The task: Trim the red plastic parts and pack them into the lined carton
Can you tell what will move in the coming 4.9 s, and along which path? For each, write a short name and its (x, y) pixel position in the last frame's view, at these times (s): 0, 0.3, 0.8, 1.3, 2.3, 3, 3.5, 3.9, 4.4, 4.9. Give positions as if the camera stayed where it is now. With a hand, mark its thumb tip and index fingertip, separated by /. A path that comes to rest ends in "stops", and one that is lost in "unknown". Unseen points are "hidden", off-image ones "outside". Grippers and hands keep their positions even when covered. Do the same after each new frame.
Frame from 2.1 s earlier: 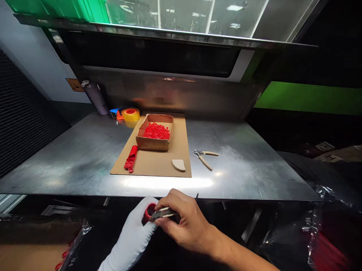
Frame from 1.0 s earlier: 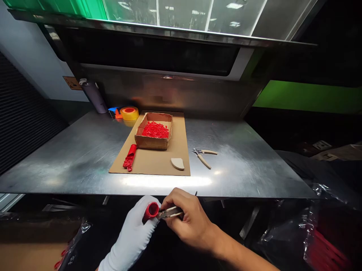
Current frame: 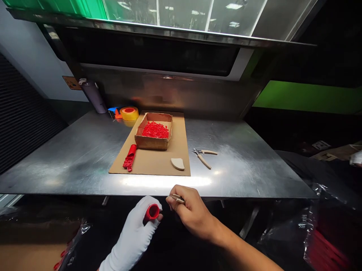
red plastic tube part: (152, 213) (156, 218) (157, 223) (155, 220) (153, 215) (144, 213) (141, 212) (141, 211) (146, 213) (145, 211)
metal craft knife: (178, 199) (174, 201) (175, 196) (174, 201) (174, 208) (160, 206) (157, 206) (163, 205) (166, 199) (162, 203)
left hand: (162, 211)/(157, 219) (168, 215)/(164, 221) (170, 231)/(161, 234) (168, 222)/(158, 228) (159, 213)/(159, 224) (156, 211)/(152, 218) (153, 207)/(150, 213) (153, 208)/(151, 213) (158, 210)/(156, 215) (157, 210)/(159, 210)
right hand: (169, 201)/(174, 208) (167, 205)/(159, 206) (163, 202)/(167, 207) (177, 207)/(173, 206) (161, 219)/(167, 228) (166, 206)/(167, 214) (163, 205)/(164, 212) (158, 209)/(167, 215) (158, 210)/(159, 214) (149, 215)/(159, 217)

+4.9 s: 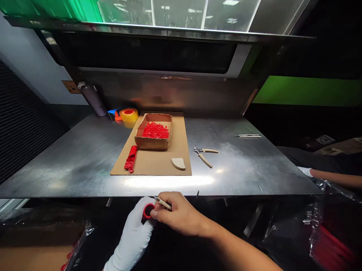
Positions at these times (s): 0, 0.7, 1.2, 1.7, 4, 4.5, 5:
red plastic tube part: (148, 212) (136, 216) (138, 200) (118, 213) (123, 220) (126, 215) (123, 216)
metal craft knife: (164, 203) (169, 202) (155, 214) (180, 163) (134, 222) (129, 240) (126, 252)
white wedge-shaped sponge: (179, 163) (179, 163) (179, 163) (174, 163) (124, 210) (120, 226) (118, 231)
left hand: (159, 210)/(161, 210) (136, 207)/(142, 206) (133, 197)/(138, 192) (119, 193)/(126, 205) (127, 198)/(125, 213) (133, 204)/(128, 202) (132, 208)/(127, 201)
right hand: (151, 215)/(161, 217) (154, 209)/(156, 213) (147, 220)/(151, 217) (178, 164)/(180, 162) (127, 222)/(122, 226) stops

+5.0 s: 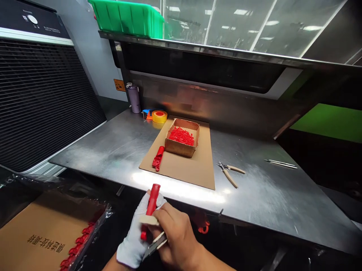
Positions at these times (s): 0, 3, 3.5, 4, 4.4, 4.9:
red plastic tube part: (150, 209) outside hidden hidden hidden hidden
red plastic tube part: (158, 158) (158, 158) (158, 158) (158, 156) (147, 196) (159, 210)
metal craft knife: (156, 245) hidden (174, 200) (153, 172) (154, 233) (184, 204)
white wedge-shaped sponge: (149, 221) (193, 175) stops
left hand: (159, 203)/(154, 195) outside (35, 258)/(34, 268) (105, 196)/(104, 198) (147, 189)/(154, 184) (176, 219)/(162, 219)

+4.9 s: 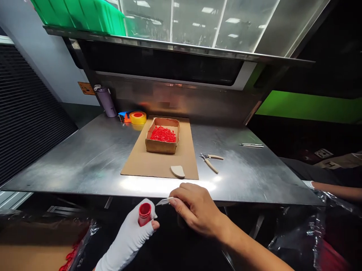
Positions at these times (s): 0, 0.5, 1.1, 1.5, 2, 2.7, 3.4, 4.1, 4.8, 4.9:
red plastic tube part: (145, 214) (149, 227) (151, 235) (149, 234) (146, 231) (150, 228) (145, 225) (145, 223) (142, 220) (144, 219)
metal craft knife: (166, 201) (164, 212) (162, 219) (162, 221) (162, 225) (164, 215) (161, 214) (159, 215) (162, 215) (157, 225)
left hand: (162, 218)/(149, 221) (169, 227)/(157, 229) (172, 237)/(159, 241) (170, 234)/(158, 238) (168, 228)/(154, 237) (167, 225)/(159, 232) (155, 223)/(155, 225) (154, 220)/(152, 225) (154, 217)/(153, 218) (158, 219)/(155, 220)
right hand: (172, 199)/(173, 205) (169, 209)/(175, 212) (167, 217)/(175, 216) (167, 219)/(175, 218) (166, 224)/(174, 226) (157, 221)/(170, 228) (169, 210)/(172, 218) (167, 211)/(171, 217) (155, 228)/(159, 220) (153, 228)/(149, 224)

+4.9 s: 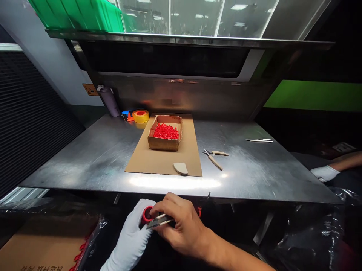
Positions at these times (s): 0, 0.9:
red plastic tube part: (147, 215) (143, 207)
metal craft knife: (159, 221) (165, 216)
left hand: (160, 215)/(158, 216) (132, 199)/(143, 191)
right hand: (155, 224)/(151, 220) (152, 225)/(162, 222)

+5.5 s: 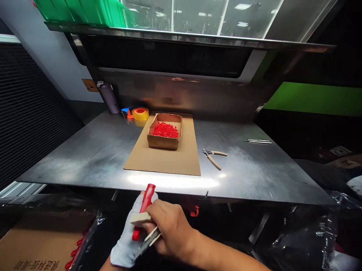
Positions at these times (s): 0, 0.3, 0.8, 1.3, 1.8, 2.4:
red plastic tube part: (144, 209) (143, 210) (145, 214) (143, 215) (158, 211) (164, 219)
metal craft knife: (149, 241) (155, 215) (153, 223) (193, 159) (175, 195) (179, 198)
white wedge-shaped sponge: (140, 218) (148, 197) (146, 203) (188, 160) (193, 160) (193, 160)
left hand: (153, 202)/(148, 200) (151, 201)/(147, 199) (158, 201)/(152, 204) (146, 192)/(153, 208) (160, 206)/(165, 213) (168, 222)/(172, 217)
right hand: (148, 217)/(147, 217) (149, 213)/(147, 215) (151, 210)/(149, 210) (192, 160)/(192, 157) (165, 201)/(157, 196) (160, 210)/(169, 213)

